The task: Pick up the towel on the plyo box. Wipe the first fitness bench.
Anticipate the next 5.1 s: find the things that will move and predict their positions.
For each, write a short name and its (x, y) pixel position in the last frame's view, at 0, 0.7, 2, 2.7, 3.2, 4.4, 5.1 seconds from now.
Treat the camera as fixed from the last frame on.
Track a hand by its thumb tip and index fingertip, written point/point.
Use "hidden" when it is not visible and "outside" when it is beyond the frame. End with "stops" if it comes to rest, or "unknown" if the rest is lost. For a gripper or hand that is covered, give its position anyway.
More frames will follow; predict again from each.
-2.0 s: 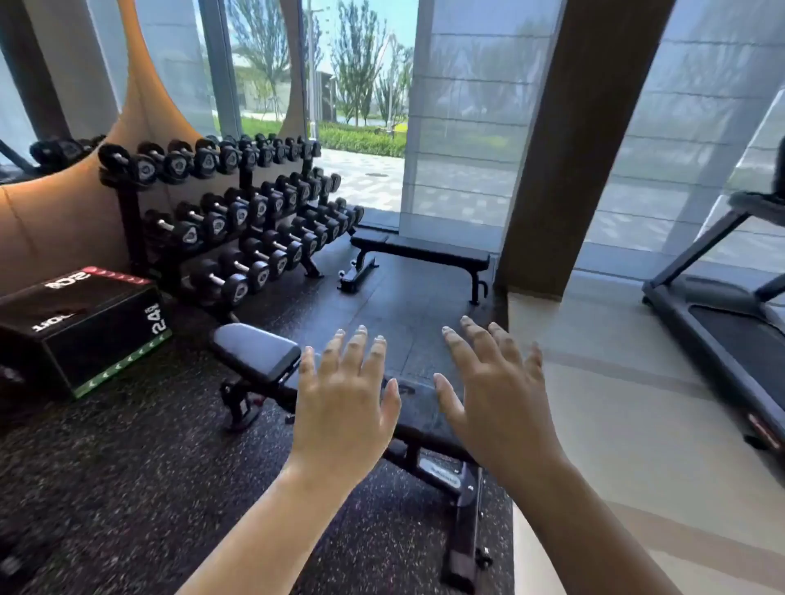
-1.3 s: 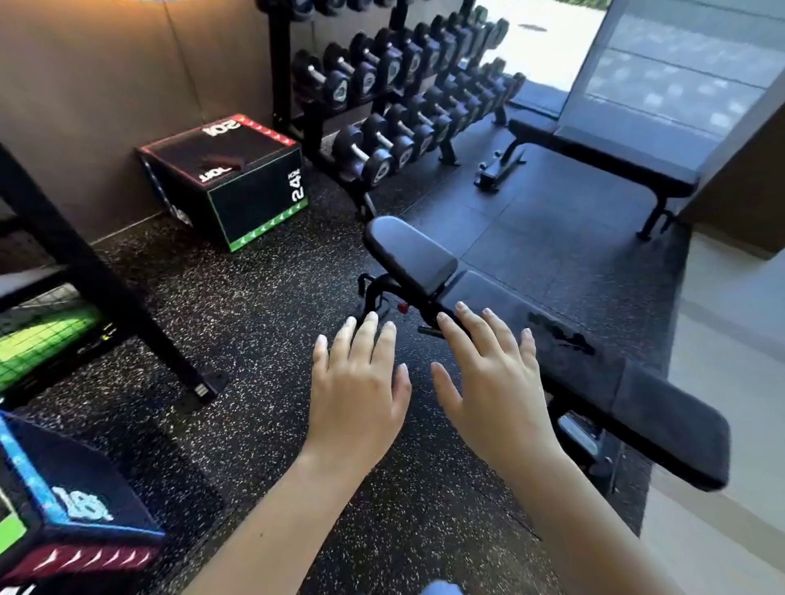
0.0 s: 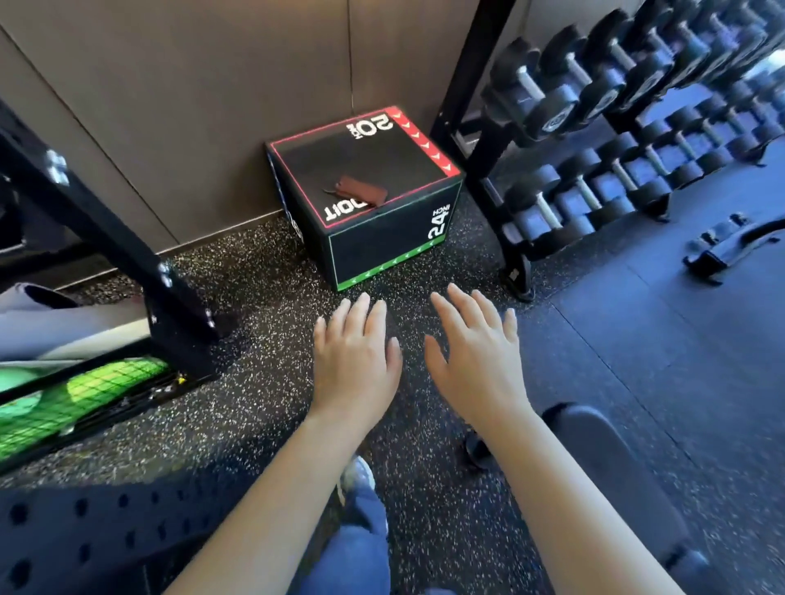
brown towel: (361, 190) (361, 190) (361, 190) (359, 198) (367, 182) (462, 202) (586, 467)
left hand: (390, 332)/(375, 292) (353, 153)/(347, 139) (350, 192)/(349, 189) (347, 194)/(344, 185) (353, 169)/(351, 164) (458, 174)/(471, 170) (605, 411)/(633, 413)
right hand: (430, 340)/(440, 300) (379, 145)/(382, 134) (356, 186)/(361, 187) (352, 190)/(357, 186) (365, 173)/(368, 168) (476, 189)/(490, 181) (633, 466)/(672, 486)

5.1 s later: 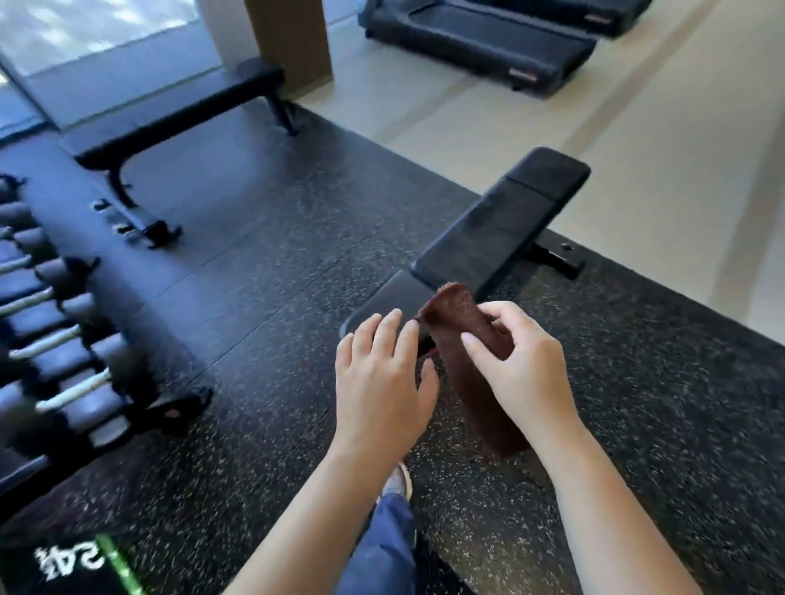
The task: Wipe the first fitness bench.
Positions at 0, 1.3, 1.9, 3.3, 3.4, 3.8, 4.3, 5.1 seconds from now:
brown towel: (472, 371) (779, 143) (702, 80) (568, 166) (565, 167) (563, 166) (560, 161) (552, 156)
left hand: (425, 360)/(407, 333) (745, 121)/(722, 120) (680, 63)/(662, 65) (557, 175)/(547, 179) (557, 176)/(548, 178) (558, 176)/(547, 179) (558, 176)/(545, 177) (564, 170)/(547, 173)
right hand: (464, 338)/(470, 314) (781, 122)/outside (700, 66)/(699, 59) (564, 160)/(560, 156) (562, 161)/(558, 157) (561, 159)/(555, 152) (562, 170)/(553, 159) (554, 161)/(547, 151)

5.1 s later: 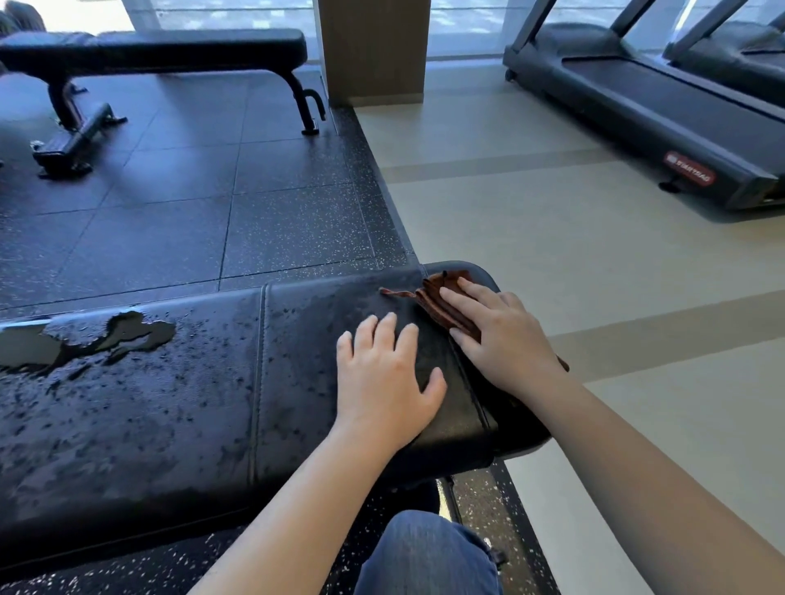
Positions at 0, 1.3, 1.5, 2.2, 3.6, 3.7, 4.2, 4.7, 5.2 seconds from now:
brown towel: (449, 307) (489, 306) (474, 297) (499, 291) (549, 425) (528, 406) (412, 288) (404, 329) (409, 381)
left hand: (432, 373)/(402, 349) (435, 410)/(410, 383) (437, 411)/(411, 384) (437, 411)/(411, 384) (432, 415)/(412, 391) (423, 415)/(407, 385) (397, 411)/(378, 382) (394, 412)/(369, 382) (333, 429)/(315, 404)
right hand: (448, 324)/(439, 281) (479, 328)/(472, 284) (459, 321)/(456, 271) (481, 282)/(476, 250) (539, 425)/(580, 395) (514, 403)/(548, 358) (406, 297)/(398, 260) (412, 349)/(390, 315) (418, 414)/(393, 370)

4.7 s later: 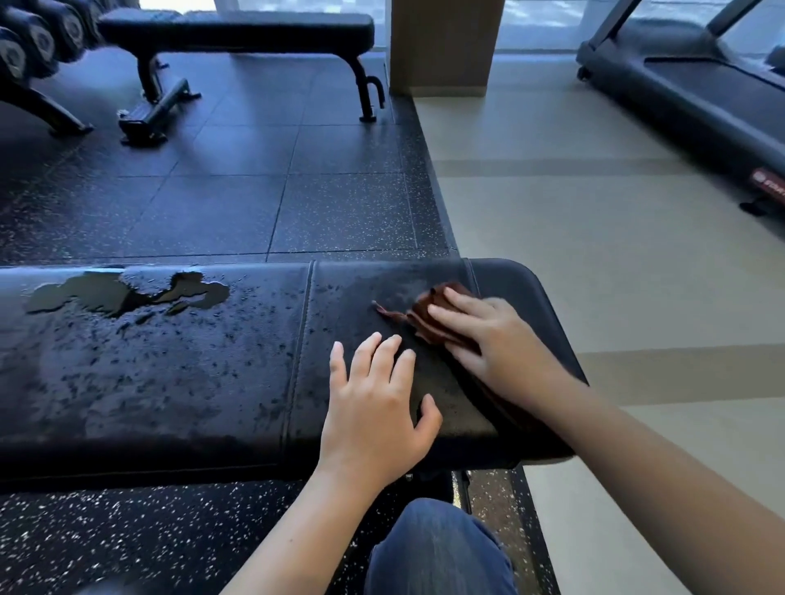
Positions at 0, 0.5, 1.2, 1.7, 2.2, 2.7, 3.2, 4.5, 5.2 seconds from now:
brown towel: (442, 319) (441, 369) (371, 279) (368, 325) (396, 345) (290, 353) (308, 327) (289, 381) (187, 372)
left hand: (423, 397)/(401, 366) (363, 404)/(347, 378) (321, 401)/(309, 372) (318, 402)/(309, 373) (316, 405)/(309, 374) (238, 396)/(247, 377) (243, 398)/(246, 379) (135, 442)/(136, 406) (126, 439)/(134, 401)
right hand: (447, 339)/(430, 303) (446, 403)/(426, 357) (367, 281)/(354, 247) (373, 341)/(356, 303) (392, 363)/(385, 317) (278, 385)/(281, 344) (307, 339)/(302, 297) (275, 400)/(281, 365) (168, 397)/(188, 365)

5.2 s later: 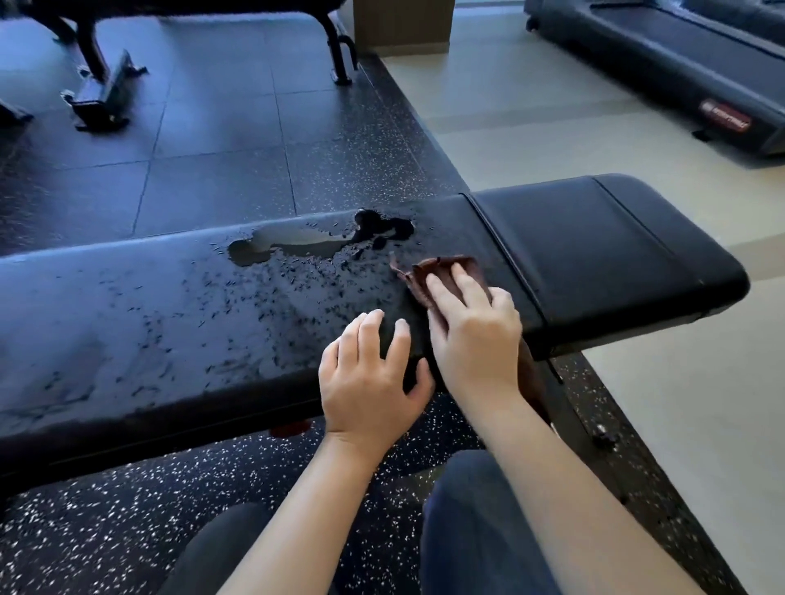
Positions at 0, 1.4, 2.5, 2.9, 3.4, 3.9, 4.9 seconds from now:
brown towel: (444, 285) (468, 266) (407, 231) (391, 247) (379, 208) (391, 287) (332, 289)
left hand: (412, 348)/(391, 322) (407, 344)/(391, 323) (336, 341)/(318, 323) (336, 341)/(318, 323) (335, 340)/(318, 324) (325, 340)/(313, 325) (278, 358)/(262, 329)
right hand: (438, 306)/(434, 282) (463, 286)/(452, 250) (414, 237)/(406, 205) (393, 262)/(381, 227) (383, 208)/(375, 190) (362, 338)/(367, 298) (327, 326)/(315, 285)

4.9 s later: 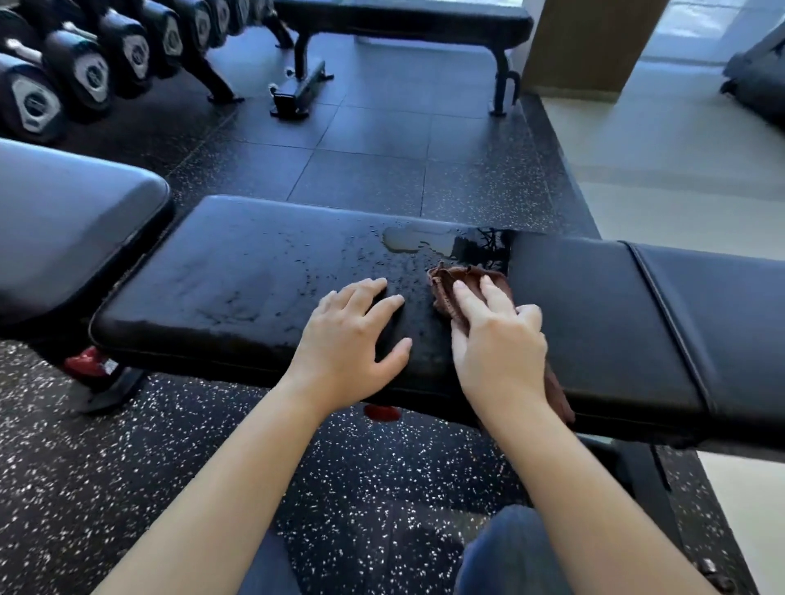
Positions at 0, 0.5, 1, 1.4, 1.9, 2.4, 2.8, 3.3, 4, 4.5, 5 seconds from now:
brown towel: (471, 294) (442, 301) (456, 302) (518, 241) (509, 228) (434, 234) (438, 295) (450, 233) (371, 287) (400, 288) (339, 296)
left hand: (408, 341)/(393, 311) (385, 339)/(393, 295) (377, 348)/(379, 321) (378, 347)/(380, 317) (379, 347)/(383, 314) (378, 347)/(384, 312) (378, 345)/(382, 312) (378, 341)/(382, 310) (312, 321)/(314, 297) (275, 325)/(292, 296) (266, 328)/(287, 304)
right hand: (455, 328)/(456, 286) (427, 327)/(446, 292) (432, 334)/(448, 298) (517, 240)/(524, 218) (509, 233)/(510, 210) (433, 240)/(432, 210) (430, 330)/(423, 285) (454, 242)/(453, 220) (354, 296)/(359, 254) (398, 292)/(406, 256) (327, 327)/(340, 291)

